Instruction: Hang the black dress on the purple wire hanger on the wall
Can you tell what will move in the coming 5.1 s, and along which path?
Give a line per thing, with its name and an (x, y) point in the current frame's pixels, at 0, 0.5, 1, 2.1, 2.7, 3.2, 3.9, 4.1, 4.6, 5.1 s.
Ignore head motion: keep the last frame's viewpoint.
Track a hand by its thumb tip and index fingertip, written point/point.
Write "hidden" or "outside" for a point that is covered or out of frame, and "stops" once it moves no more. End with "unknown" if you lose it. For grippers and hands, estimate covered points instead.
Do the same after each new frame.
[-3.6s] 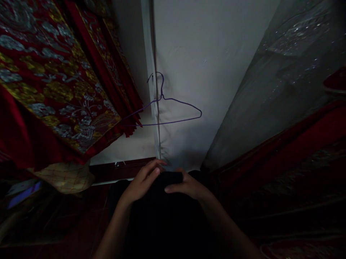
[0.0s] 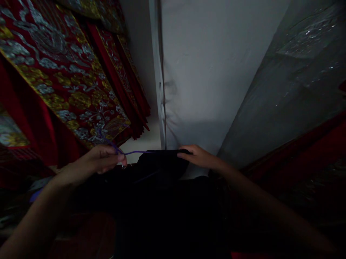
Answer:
black dress: (173, 151) (161, 179) hidden (48, 51) (163, 152) (166, 153) (156, 151) (158, 154) (170, 175) (165, 178)
purple wire hanger: (135, 160) (159, 100) hidden (155, 119) stops
left hand: (127, 157)/(122, 167) (144, 149)/(145, 133) (164, 175)/(163, 175) (170, 185)/(171, 181) (170, 184)/(171, 185) (161, 131)/(163, 123) unknown
right hand: (177, 153)/(174, 152) (206, 101)/(202, 102) unknown

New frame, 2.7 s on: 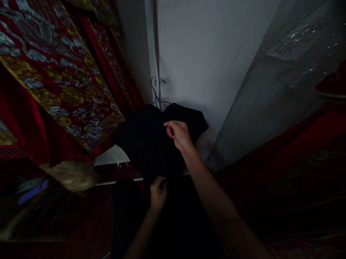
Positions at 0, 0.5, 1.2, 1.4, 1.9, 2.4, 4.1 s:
black dress: (159, 147) (162, 148) (152, 147) (154, 150) (166, 170) (161, 172) (160, 160)
left hand: (165, 179)/(167, 180) (157, 127)/(159, 119) unknown
right hand: (167, 125)/(165, 128) (166, 120)/(166, 125) (163, 152)/(164, 155) (164, 170)/(164, 174) (167, 177)/(167, 167) (166, 161)/(165, 163) (178, 129)/(180, 132)

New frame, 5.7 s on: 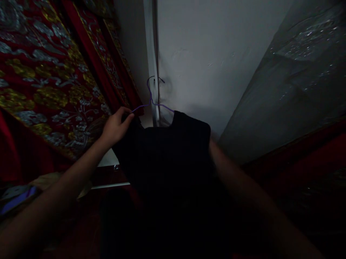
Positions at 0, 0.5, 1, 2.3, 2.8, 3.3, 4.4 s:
black dress: (168, 158) (169, 145) (163, 144) (162, 154) (152, 159) (155, 165) (155, 144)
purple wire hanger: (154, 115) (154, 110) (125, 107) (181, 113) (158, 113) (157, 117) (163, 111)
left hand: (133, 114)/(132, 113) (126, 124)/(127, 123) (135, 112)/(134, 114) (107, 143)/(110, 143) unknown

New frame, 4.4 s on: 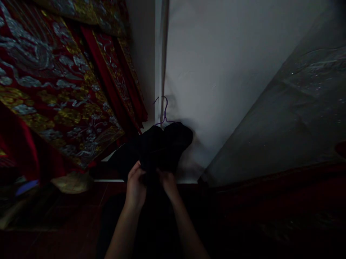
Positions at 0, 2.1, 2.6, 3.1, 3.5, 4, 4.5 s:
black dress: (154, 155) (148, 170) (158, 172) (164, 168) (161, 169) (158, 170) (153, 161)
right hand: (157, 168)/(159, 180) (160, 153)/(156, 158) (164, 156)/(161, 162) (170, 153)/(168, 160) (169, 157)/(167, 163) (165, 153)/(165, 162) (164, 172)/(166, 177)

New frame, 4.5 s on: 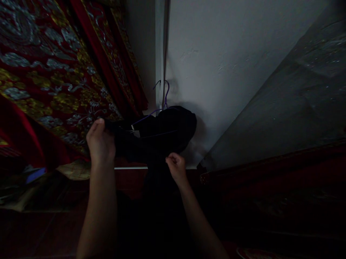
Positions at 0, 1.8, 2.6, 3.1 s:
black dress: (157, 147) (165, 171) (164, 167) (163, 168)
left hand: (106, 120)/(107, 122) (153, 182)/(157, 177) (126, 146)/(128, 148) (124, 143)/(127, 140)
right hand: (167, 158)/(169, 163) (174, 140)/(166, 133) (188, 141)/(185, 142) (187, 141)/(188, 147)

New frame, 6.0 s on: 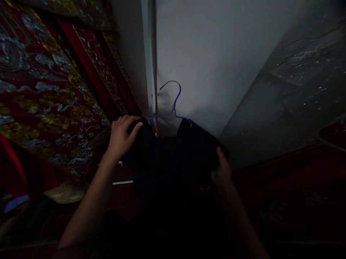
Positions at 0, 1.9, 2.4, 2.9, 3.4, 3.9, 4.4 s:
black dress: (173, 165) (146, 166) (145, 164) (149, 163) (156, 160) stops
purple wire hanger: (172, 122) (152, 132) (151, 129) stops
left hand: (142, 125)/(142, 122) (97, 180)/(116, 173) (133, 187)/(131, 182) (134, 192)/(121, 185) (158, 189)/(159, 191) (160, 188)/(161, 192) (156, 187)/(157, 190)
right hand: (214, 151)/(203, 146) (182, 147)/(187, 131) (153, 170)/(154, 184) (155, 187)/(157, 195) (158, 180)/(160, 192) (160, 185)/(162, 186) (158, 186)/(159, 190)

